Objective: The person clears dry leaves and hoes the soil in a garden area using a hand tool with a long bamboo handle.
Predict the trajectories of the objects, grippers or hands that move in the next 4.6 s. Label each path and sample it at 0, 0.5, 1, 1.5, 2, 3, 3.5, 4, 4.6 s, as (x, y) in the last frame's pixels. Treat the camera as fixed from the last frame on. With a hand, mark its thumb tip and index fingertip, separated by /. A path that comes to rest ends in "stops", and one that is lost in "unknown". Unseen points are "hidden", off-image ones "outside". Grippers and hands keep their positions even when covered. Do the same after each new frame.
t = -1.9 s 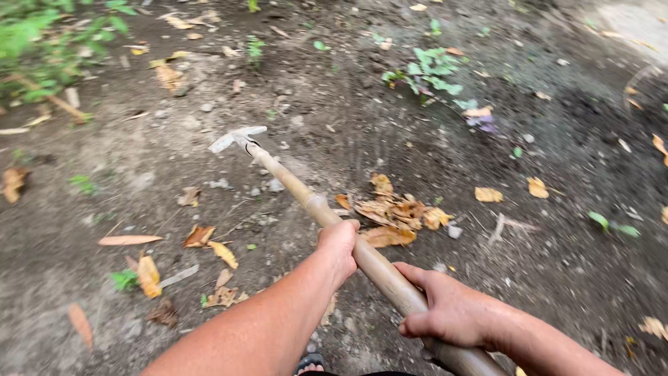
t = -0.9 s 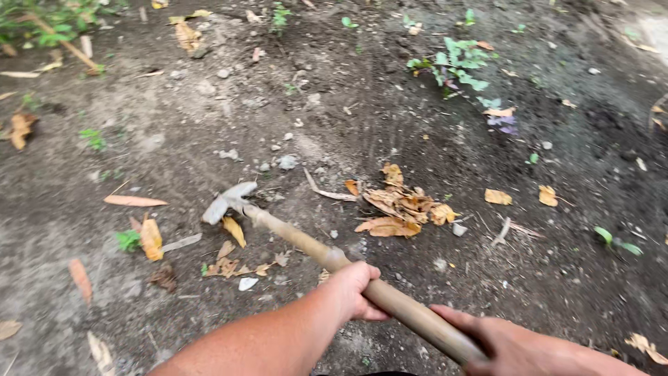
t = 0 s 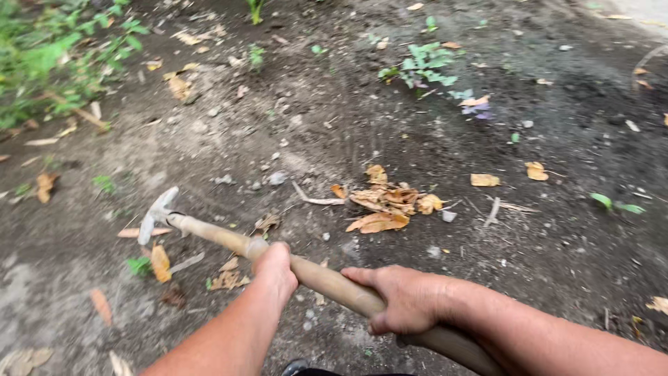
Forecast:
bamboo-handled hoe: (254, 249) (211, 242) (310, 292) (211, 224) (226, 253) (307, 348) (426, 348) (334, 262) (364, 347)
left hand: (283, 246)/(269, 244) (258, 240)/(260, 245) (348, 290)/(350, 297) (251, 227)/(254, 231) (264, 258)/(272, 264) (295, 310)/(297, 317) (469, 358)/(462, 358) (368, 276)/(362, 273) (393, 366)/(391, 371)
right hand: (373, 332)/(342, 270) (299, 275)/(282, 243) (453, 374)/(423, 328) (294, 279)/(287, 242) (296, 325)/(293, 277) outside outside outside/(405, 368) outside

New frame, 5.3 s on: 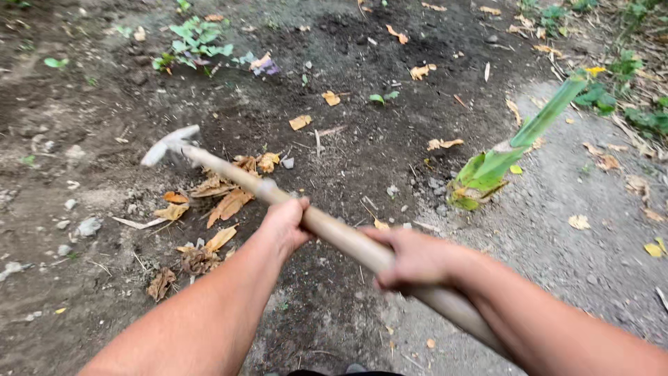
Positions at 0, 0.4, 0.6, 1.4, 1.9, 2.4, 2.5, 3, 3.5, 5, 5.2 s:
bamboo-handled hoe: (269, 191) (289, 192) (304, 222) (284, 158) (335, 244) (352, 290) (343, 260) (304, 207) (333, 289) (311, 312) (289, 284)
pile of dry leaves: (231, 184) (231, 184) (262, 172) (221, 163) (230, 194) (237, 217) (237, 217) (244, 209) (238, 242) (233, 233) (222, 234)
left hand: (308, 197)/(310, 202) (342, 228)/(351, 236) (346, 254)/(347, 268) (330, 193)/(337, 204) (352, 267)/(348, 273) (376, 311)/(371, 304) (367, 279)/(363, 276) (355, 245)/(359, 251) (371, 313)/(374, 320) (340, 325)/(340, 324) (320, 293)/(317, 289)
right hand: (382, 287)/(351, 239) (336, 264)/(333, 237) (364, 328)/(370, 280) (305, 233)/(315, 211) outside/(401, 335) outside outside (342, 297)/(338, 265) outside outside outside

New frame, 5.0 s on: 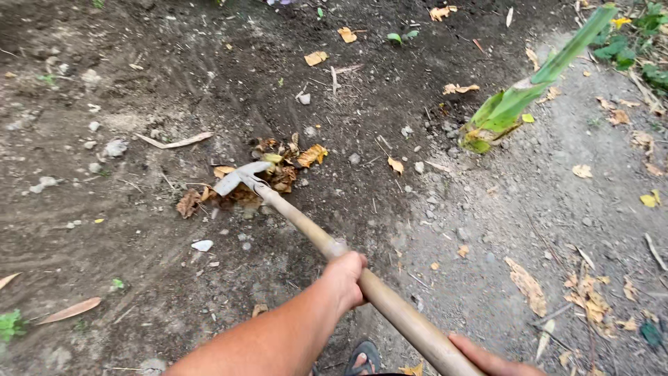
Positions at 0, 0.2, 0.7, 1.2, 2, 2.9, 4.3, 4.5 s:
bamboo-handled hoe: (335, 250) (315, 224) (265, 182) (339, 254) (339, 258) (378, 259) (407, 267) (409, 267)
pile of dry leaves: (256, 175) (244, 177) (244, 177) (274, 176) (280, 183) stops
long pale dry leaf: (173, 144) (173, 144) (142, 129) (197, 196) (291, 200) (291, 200) hidden hidden
left hand: (364, 259)/(361, 259) (344, 232)/(337, 230) (313, 207)/(315, 212) (370, 258)/(367, 261) (371, 261)/(376, 267) (399, 250)/(404, 261) (429, 259)/(430, 266) (433, 265)/(430, 267)
right hand: (470, 370)/(444, 337) (456, 353)/(431, 310) (350, 275)/(342, 224) (489, 346)/(465, 327) (489, 346)/(444, 287) (539, 348)/(499, 300) (518, 332)/(479, 285) (544, 344)/(497, 297)

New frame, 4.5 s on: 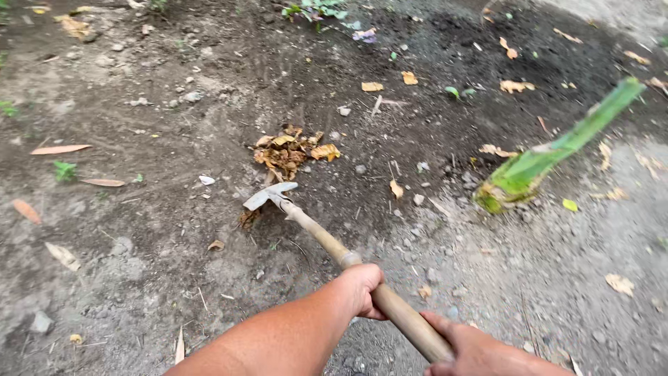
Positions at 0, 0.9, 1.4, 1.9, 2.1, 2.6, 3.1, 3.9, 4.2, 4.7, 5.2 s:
bamboo-handled hoe: (350, 261) (286, 167) (321, 225) (335, 252) (319, 191) (316, 153) (326, 223) (365, 187) (354, 234) (335, 200) (298, 153)
pile of dry leaves: (287, 151) (287, 151) (283, 164) (284, 165) (284, 165) (284, 165) (280, 158) (301, 164) (282, 181) (288, 183) (288, 183)
long pale dry leaf: hidden hidden (249, 116) (260, 112) (260, 112) (243, 112) (250, 146) (240, 93) stops
left hand: (385, 283)/(385, 288) (356, 228)/(361, 228) (358, 255)/(354, 260) (363, 267)/(361, 275) (351, 219)/(352, 226) (330, 210)/(330, 216) (361, 249)/(362, 261) (392, 249)/(388, 253) (396, 289)/(396, 302) (376, 249)/(375, 252) (328, 213)/(324, 214)
right hand: (429, 373)/(413, 316) (339, 252)/(345, 221) (396, 345)/(394, 299) outside/(426, 364) (390, 332)/(389, 272) (363, 241)/(367, 217) outside/(426, 362) (423, 332)/(424, 275) outside/(437, 368) outside/(416, 314) (356, 251)/(362, 214)

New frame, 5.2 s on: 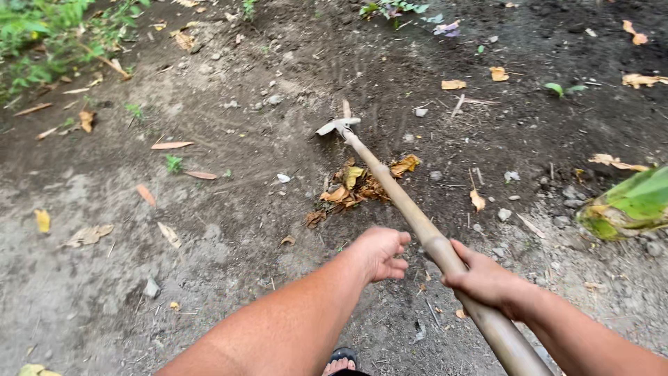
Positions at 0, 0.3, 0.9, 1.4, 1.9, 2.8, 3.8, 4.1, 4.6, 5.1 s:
bamboo-handled hoe: (381, 173) (382, 188) (385, 197) (404, 226) (424, 234) (466, 240) (494, 147) (510, 146) (503, 159) (477, 192)
long pale dry leaf: (347, 110) (347, 110) (347, 110) (363, 149) (376, 173) stops
squarish yellow dry leaf: (453, 85) (453, 85) (453, 85) (453, 85) (453, 85) (453, 85) (453, 85) (453, 85) (456, 108) (458, 129)
left hand: (408, 235)/(404, 235) (403, 242)/(398, 244) (428, 261)/(421, 261) (462, 284)/(465, 299) (469, 287)/(466, 295) (523, 318)/(517, 322) (532, 212)/(525, 220) (510, 161)/(519, 172) (503, 181)/(500, 191) (500, 250)/(487, 267)
right hand: (439, 279)/(446, 240) (449, 304)/(454, 267) (450, 314)/(457, 281) outside/(507, 358) outside outside (546, 296)/(545, 254) (502, 172)/(500, 165) (508, 208)/(510, 188) outside/(554, 330)

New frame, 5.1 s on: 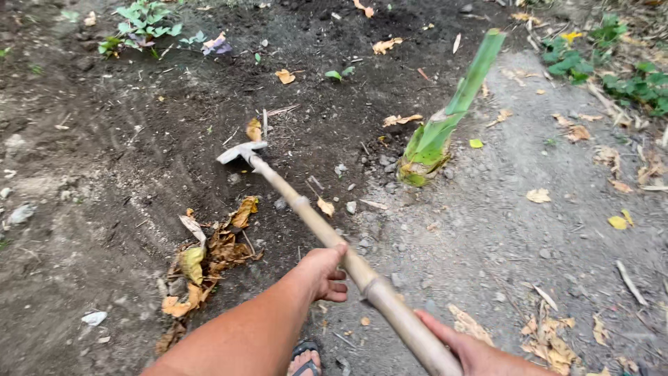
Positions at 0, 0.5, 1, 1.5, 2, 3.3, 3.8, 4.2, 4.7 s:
bamboo-handled hoe: (300, 205) (325, 243) (336, 250) (298, 268) (287, 289) (287, 335) (282, 366) (214, 365) outside
pile of dry leaves: (209, 258) (209, 258) (209, 258) (209, 258) (182, 262) (182, 318) (187, 374) (187, 374) (199, 356)
left hand: (344, 245)/(342, 262) (390, 282)/(388, 291) (409, 305)/(402, 304) (374, 319)/(377, 322) (373, 344)/(376, 343) (358, 361)/(364, 365) (332, 363)/(318, 354) (290, 345)/(295, 346) outside
right hand: outside/(411, 306) outside/(459, 353) outside/(460, 371) outside/(367, 332) outside/(374, 366) outside outside outside outside

